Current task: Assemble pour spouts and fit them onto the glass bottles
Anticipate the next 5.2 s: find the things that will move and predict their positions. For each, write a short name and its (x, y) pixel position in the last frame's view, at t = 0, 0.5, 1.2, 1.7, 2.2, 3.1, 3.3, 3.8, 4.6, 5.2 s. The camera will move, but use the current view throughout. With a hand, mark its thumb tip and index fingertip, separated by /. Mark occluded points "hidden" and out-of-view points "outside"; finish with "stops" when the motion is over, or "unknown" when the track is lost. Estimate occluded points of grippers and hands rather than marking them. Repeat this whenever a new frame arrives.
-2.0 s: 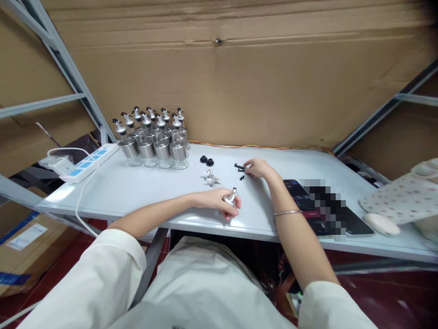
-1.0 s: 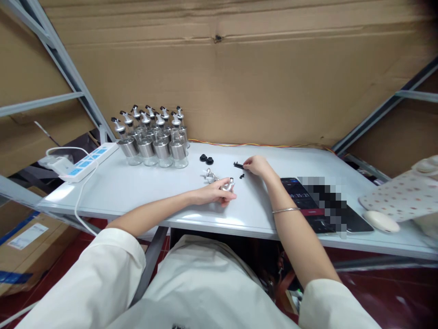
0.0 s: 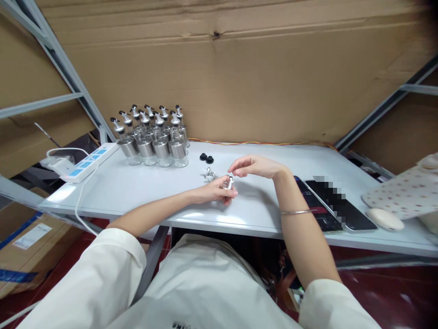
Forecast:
silver pour spout: (229, 183) (233, 188) (226, 178) (226, 187) (225, 186) (226, 189) (226, 189) (229, 187) (227, 187) (229, 169)
black rubber stopper: hidden (232, 195) (225, 185) (226, 194) (225, 192) (226, 194) (226, 194) (228, 194) (225, 193) (223, 169)
small black spout cap: (231, 175) (233, 178) (234, 167) (235, 159) (246, 165) (240, 174) (241, 175) hidden hidden hidden
left hand: (239, 194)/(231, 189) (237, 189)/(241, 186) (231, 174)/(231, 185) (234, 183)/(232, 191) (234, 183)/(231, 191) (234, 185)/(232, 193) (235, 184)/(232, 193) (234, 181)/(227, 187) (234, 178)/(232, 186) (223, 174)/(223, 168)
right hand: (234, 175)/(228, 174) (234, 180)/(234, 180) (224, 173)/(234, 178) (235, 157)/(238, 163) (249, 161)/(244, 164) (239, 177)/(240, 176) (239, 176)/(240, 177) (235, 170)/(235, 171) (231, 185)/(228, 182) (232, 171)/(232, 170)

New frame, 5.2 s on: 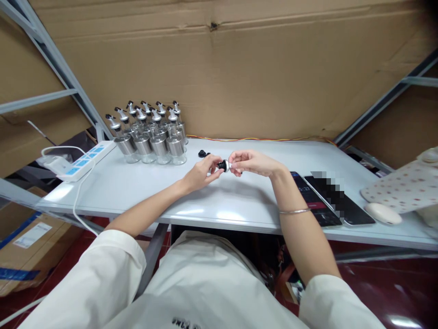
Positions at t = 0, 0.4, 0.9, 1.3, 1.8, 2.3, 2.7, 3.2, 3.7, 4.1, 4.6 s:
silver pour spout: (228, 165) (227, 169) (222, 167) (217, 162) (212, 158) (214, 159) (219, 172) (217, 168) (226, 148) (236, 139) (228, 148)
black rubber stopper: (222, 165) (221, 168) (217, 165) (212, 159) (207, 158) (210, 159) (212, 169) (211, 162) (197, 143) (204, 153) (204, 155)
left hand: (222, 170)/(222, 164) (221, 172)/(222, 169) (216, 165)/(216, 165) (213, 156)/(211, 162) (208, 148)/(205, 165) (207, 149)/(204, 166) (210, 166)/(207, 168) (207, 157)/(209, 161) (194, 135)/(194, 151) (198, 153)/(203, 155) (200, 156)/(205, 157)
right hand: (230, 168)/(231, 166) (225, 167)/(231, 175) (221, 167)/(226, 173) (215, 163)/(221, 170) (214, 160)/(216, 165) (214, 159)/(217, 168) (218, 170)/(221, 179) (216, 169)/(223, 177) (226, 151)/(226, 153) (236, 142)/(233, 145) (229, 149)/(230, 152)

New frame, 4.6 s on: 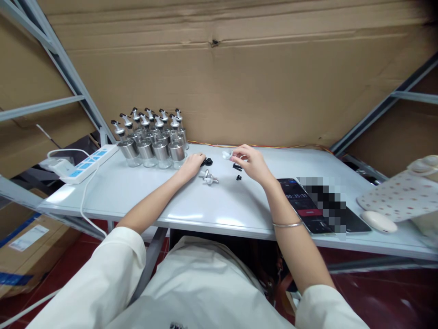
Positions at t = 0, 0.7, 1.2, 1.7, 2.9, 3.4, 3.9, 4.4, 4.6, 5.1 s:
silver pour spout: (228, 154) (219, 190) (216, 189) (216, 191) (215, 193) (215, 193) hidden hidden hidden hidden
glass bottle with steel sleeve: (129, 150) (129, 150) (129, 150) (129, 150) (130, 156) (157, 187) (210, 204) (234, 214) (233, 212) (236, 209)
silver pour spout: (118, 128) (118, 128) (118, 128) (118, 128) (116, 134) (143, 159) (213, 180) (239, 188) stops
black spout lever: hidden hidden hidden hidden (114, 127) (142, 152) (217, 170) (246, 180) stops
small black spout cap: (114, 122) (114, 122) (114, 122) (114, 122) (111, 126) (137, 152) (210, 171) (239, 179) (235, 178) (238, 179)
left hand: (200, 161)/(205, 162) (208, 167)/(211, 167) (213, 175)/(209, 175) (212, 172)/(209, 173) (123, 134)/(119, 135) (150, 162)/(148, 164) (220, 190)/(220, 180) (243, 198)/(247, 183) (236, 196)/(243, 180) (239, 197)/(239, 184)
right hand: (229, 155)/(230, 158) (223, 192)/(220, 184) (222, 190)/(226, 189) (221, 192)/(226, 188) (228, 195)/(231, 193) (239, 214)/(242, 214) (261, 193)/(253, 190) (243, 192)/(230, 180) (245, 189)/(230, 178) (247, 192)/(232, 182)

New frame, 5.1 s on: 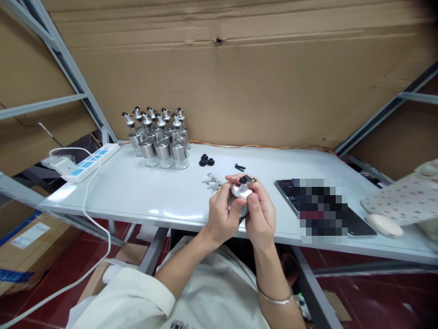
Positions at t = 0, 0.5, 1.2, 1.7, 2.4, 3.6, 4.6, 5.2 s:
glass bottle with steel sleeve: (239, 210) (241, 209) (240, 207) (241, 205) (206, 197) (131, 151) stops
silver pour spout: (242, 189) (245, 189) (245, 185) (253, 178) (265, 183) (241, 191) (230, 199) (224, 199)
black rubber stopper: hidden hidden hidden (248, 187) (261, 189) (239, 197) (228, 206) (223, 206)
black spout lever: (248, 179) (254, 178) (250, 171) (264, 162) (272, 173) (244, 182) (234, 190) (228, 191)
small black spout cap: (243, 180) (251, 181) (246, 172) (263, 161) (271, 171) (243, 180) (229, 187) (222, 187)
left hand: (243, 198)/(243, 186) (248, 198)/(244, 182) (246, 196)/(245, 180) (246, 196)/(245, 177) (199, 176)/(203, 165) (124, 120)/(114, 119) (231, 210)/(226, 199) (233, 210)/(223, 199)
right hand: (252, 194)/(236, 183) (258, 194)/(239, 182) (256, 186)/(241, 178) (267, 176)/(245, 170) (272, 183)/(260, 180) (242, 191)/(238, 186) (236, 197)/(231, 184) (230, 197)/(225, 188)

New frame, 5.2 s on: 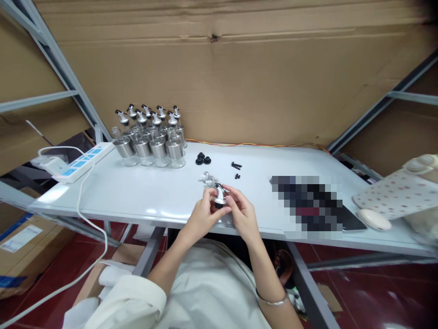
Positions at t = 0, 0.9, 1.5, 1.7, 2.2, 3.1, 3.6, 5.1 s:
silver pour spout: (220, 197) (220, 200) (223, 200) (223, 200) (223, 203) (226, 207) (223, 204) (227, 214)
black spout lever: (224, 189) (225, 194) (225, 194) (226, 194) (236, 188) (236, 167) stops
small black spout cap: (218, 186) (220, 189) (221, 191) (221, 190) (223, 192) (224, 195) (222, 193) (253, 187)
left hand: (229, 208)/(219, 197) (229, 209)/(223, 210) (229, 210)/(226, 209) (228, 210)/(226, 208) (230, 213)/(226, 210) (232, 217)/(225, 214) (229, 214)/(225, 210) (231, 217)/(231, 217)
right hand: (226, 195)/(221, 186) (225, 197)/(218, 187) (230, 195)/(219, 191) (229, 195)/(220, 192) (240, 190)/(236, 200) (240, 164)/(238, 166) (245, 178)/(239, 180) (254, 182)/(249, 190)

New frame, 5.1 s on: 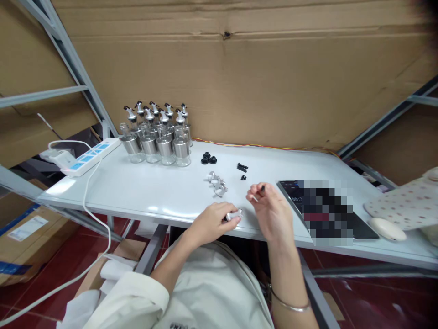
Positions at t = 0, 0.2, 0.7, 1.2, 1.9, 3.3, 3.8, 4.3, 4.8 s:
silver pour spout: (233, 215) (230, 211) (230, 212) (230, 210) (237, 202) (236, 209) (225, 214) (226, 215) (248, 204)
black rubber stopper: hidden hidden hidden hidden (233, 203) (229, 208) (221, 210) (221, 212) (208, 194)
small black spout cap: (263, 188) (266, 185) (250, 184) (246, 180) stops
left hand: (238, 218)/(237, 218) (235, 214)/(234, 214) (236, 215)/(234, 214) (235, 213)/(233, 213) (227, 208)/(222, 196) (232, 209)/(228, 216) (218, 198)/(214, 215) (222, 197)/(213, 215) (208, 188)/(207, 204)
right hand: (263, 184)/(258, 192) (260, 185)/(268, 188) (253, 183)/(248, 181) (252, 184)/(248, 173) (237, 190)/(238, 202) (240, 197)/(240, 215) (229, 211)/(228, 224) (227, 218)/(228, 221) (254, 199)/(255, 217)

